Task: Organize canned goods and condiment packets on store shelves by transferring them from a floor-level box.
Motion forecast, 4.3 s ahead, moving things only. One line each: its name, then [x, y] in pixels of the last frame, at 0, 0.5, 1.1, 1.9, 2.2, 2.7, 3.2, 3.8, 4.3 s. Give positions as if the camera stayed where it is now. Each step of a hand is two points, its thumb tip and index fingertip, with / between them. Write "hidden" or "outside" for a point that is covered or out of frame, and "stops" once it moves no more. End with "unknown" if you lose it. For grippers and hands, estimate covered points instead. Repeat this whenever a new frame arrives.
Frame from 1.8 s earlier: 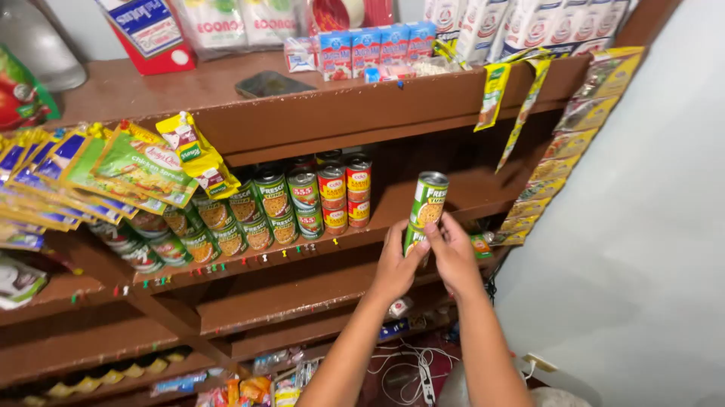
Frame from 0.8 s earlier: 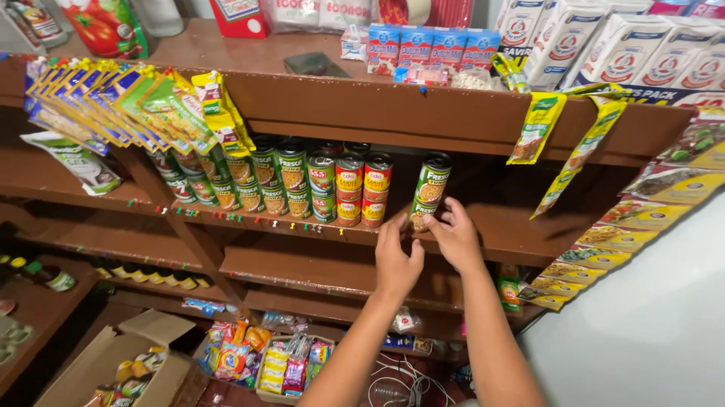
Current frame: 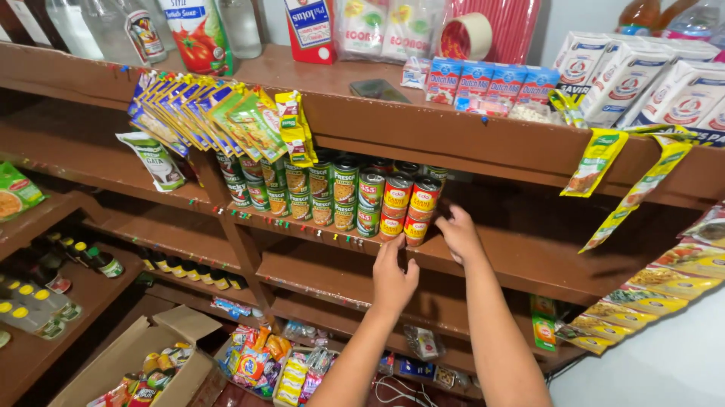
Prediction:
left hand: [411, 260]/[401, 234] [411, 257]/[399, 231] [410, 258]/[398, 231] [409, 261]/[399, 233] [409, 262]/[397, 233] [414, 267]/[399, 235] [383, 338]/[369, 316] [292, 382]/[286, 364] outside
right hand: [435, 217]/[435, 200] [429, 208]/[427, 196] [409, 226]/[425, 196] [407, 226]/[428, 210] [405, 229]/[430, 205] [405, 229]/[426, 217] [430, 279]/[448, 255] [335, 361]/[331, 339] outside

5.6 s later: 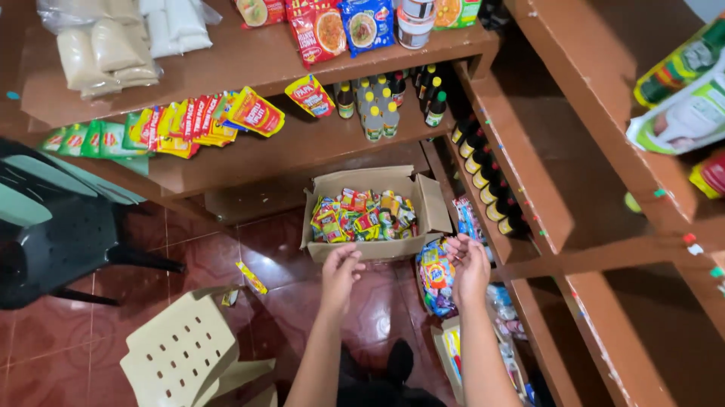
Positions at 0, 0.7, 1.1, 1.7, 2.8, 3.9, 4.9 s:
green 555 sardine can: hidden hidden hidden hidden [380, 89] [333, 112] [435, 357]
green 555 sardine can: hidden hidden hidden hidden [413, 99] [372, 115] [529, 356]
left hand: [356, 256]/[355, 247] [344, 182]/[347, 180] [363, 204]/[363, 203] [382, 192]/[370, 194] [371, 66]/[383, 73] [321, 84]/[342, 93] [449, 318]/[467, 328]
right hand: [472, 242]/[461, 236] [418, 201]/[416, 198] [394, 206]/[397, 203] [377, 213]/[388, 208] [427, 85]/[419, 80] [390, 94]/[379, 87] [582, 386]/[594, 339]

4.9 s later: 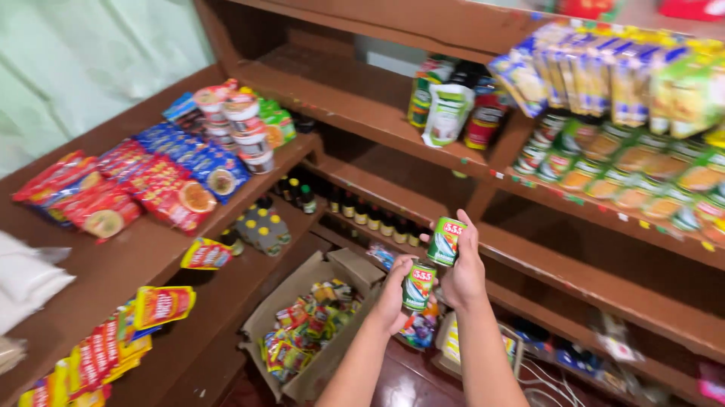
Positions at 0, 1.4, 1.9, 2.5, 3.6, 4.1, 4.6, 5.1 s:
green 555 sardine can: [418, 287] outside outside outside outside outside outside outside
green 555 sardine can: [446, 242] outside outside outside outside outside outside outside
left hand: [407, 262]/[418, 260] outside outside outside outside outside outside outside
right hand: [467, 230]/[458, 214] outside outside outside outside outside outside outside

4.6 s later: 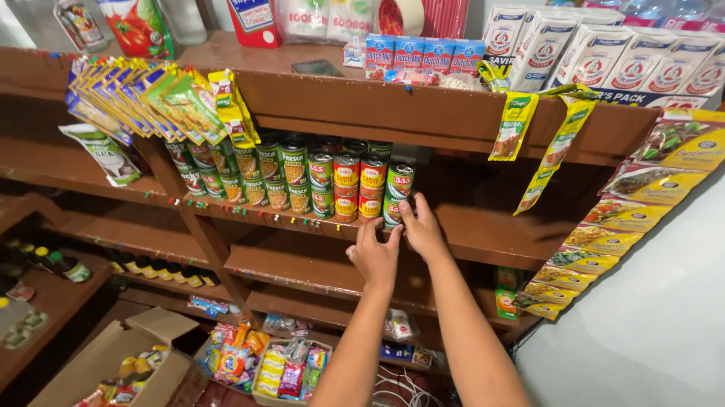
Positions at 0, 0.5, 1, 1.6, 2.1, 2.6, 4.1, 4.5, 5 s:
left hand: [399, 227]/[381, 222] [412, 227]/[387, 212] [415, 230]/[396, 209] [395, 228]/[378, 214] [387, 228]/[372, 215] [386, 229]/[373, 217] [375, 232]/[364, 214] [376, 233]/[360, 211] [354, 231]/[335, 211]
right hand: [400, 201]/[401, 194] [415, 211]/[410, 204] [415, 212]/[412, 202] [391, 209]/[396, 199] [385, 206]/[396, 196] [385, 208]/[395, 198] [384, 207]/[394, 198] [385, 208]/[395, 198] [380, 215]/[387, 195]

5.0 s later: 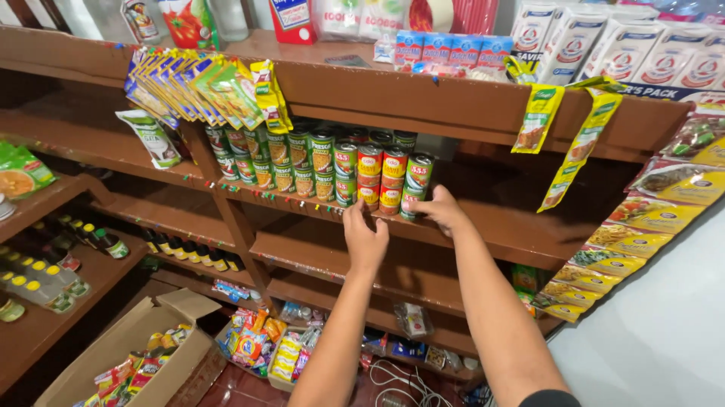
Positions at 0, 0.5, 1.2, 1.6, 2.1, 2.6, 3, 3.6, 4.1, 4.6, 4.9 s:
green 555 sardine can: [412, 201] [409, 198] [404, 194] [407, 194] [408, 196] [402, 190] [404, 191] [403, 192] [403, 192] hidden hidden
green 555 sardine can: [419, 171] [416, 167] [410, 163] [414, 164] [413, 167] [406, 160] [410, 161] [409, 161] [409, 161] hidden hidden
left hand: [378, 219]/[360, 199] [380, 221]/[357, 197] [372, 215]/[342, 193] [372, 216]/[339, 195] [369, 220]/[338, 197] [384, 227]/[370, 200] [389, 232]/[375, 205] [343, 248]/[336, 239] [229, 311]/[229, 290] [94, 392]/[96, 371] outside
right hand: [405, 205]/[413, 186] [396, 202]/[396, 185] [390, 202]/[391, 187] [390, 203]/[392, 189] [390, 205]/[393, 191] [394, 200]/[404, 177] [396, 201]/[407, 180] [375, 236]/[385, 212] [293, 275]/[293, 246] [131, 336]/[141, 297] [83, 329]/[89, 307]

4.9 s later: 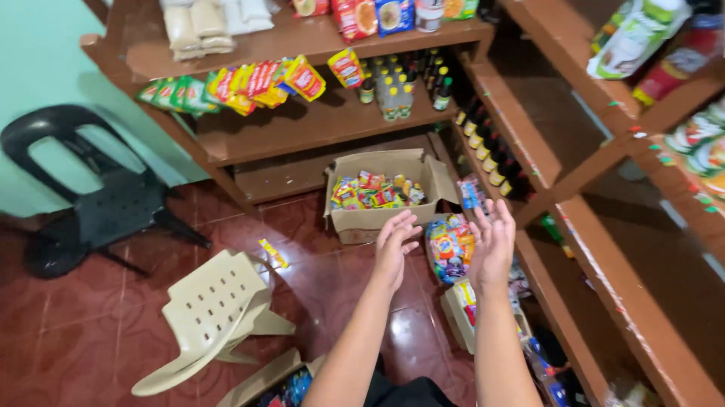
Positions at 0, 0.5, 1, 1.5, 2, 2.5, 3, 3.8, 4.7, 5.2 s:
stacked green Lucky 7 sardine cans: hidden hidden hidden hidden hidden hidden hidden [389, 113] [363, 50] [354, 38]
left hand: [404, 228]/[408, 212] [351, 185]/[352, 176] [350, 125]/[350, 121] [349, 126]/[352, 124] [363, 133]/[367, 133] [363, 182]/[366, 177] [370, 190]/[371, 189] [384, 98]/[383, 92] [360, 20]/[369, 16] [343, 4]/[360, 0]
right hand: [501, 221]/[501, 201] [474, 152]/[452, 142] [433, 86]/[412, 87] [446, 93]/[426, 94] [433, 117]/[422, 119] [383, 178]/[385, 174] [383, 198]/[382, 194] [392, 122]/[395, 119] [385, 44]/[364, 51] [376, 33]/[360, 37]

